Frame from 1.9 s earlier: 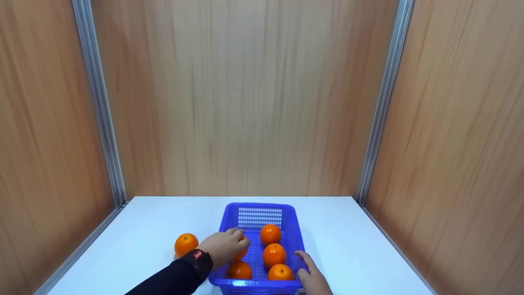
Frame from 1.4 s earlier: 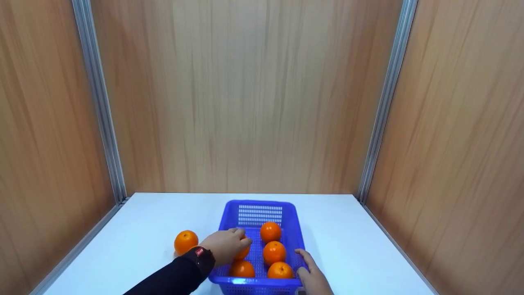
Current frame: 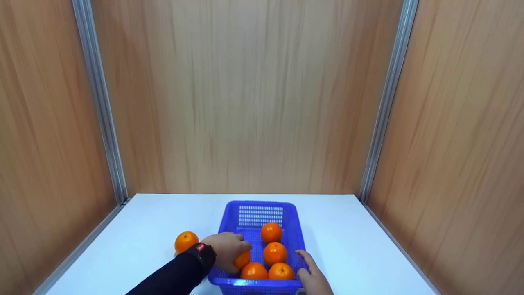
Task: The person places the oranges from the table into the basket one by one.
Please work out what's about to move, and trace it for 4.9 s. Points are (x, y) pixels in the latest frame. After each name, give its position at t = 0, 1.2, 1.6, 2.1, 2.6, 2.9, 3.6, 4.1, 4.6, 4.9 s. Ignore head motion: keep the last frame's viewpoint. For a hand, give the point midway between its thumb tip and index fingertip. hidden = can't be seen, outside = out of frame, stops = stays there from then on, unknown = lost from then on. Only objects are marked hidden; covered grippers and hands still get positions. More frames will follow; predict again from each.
orange: (187, 243) (187, 243) (187, 243) (187, 243) (187, 243) (187, 243) (183, 248) (172, 257) stops
left hand: (239, 263) (241, 260) (243, 264) (245, 257) (214, 226) (193, 224) (186, 241) (177, 252) (175, 259) (177, 258)

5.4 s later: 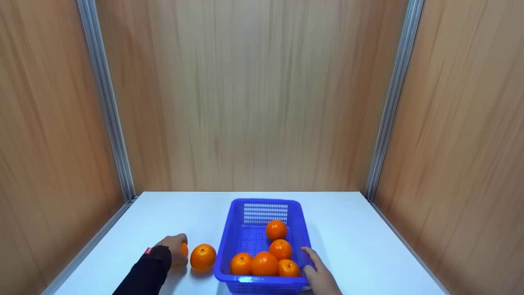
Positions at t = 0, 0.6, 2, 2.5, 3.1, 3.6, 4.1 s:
orange: (177, 254) (177, 256) (199, 222) (202, 218) (204, 215) (211, 215) (216, 216)
left hand: (182, 255) (182, 257) (204, 228) (208, 224) (210, 221) (216, 221) (222, 223)

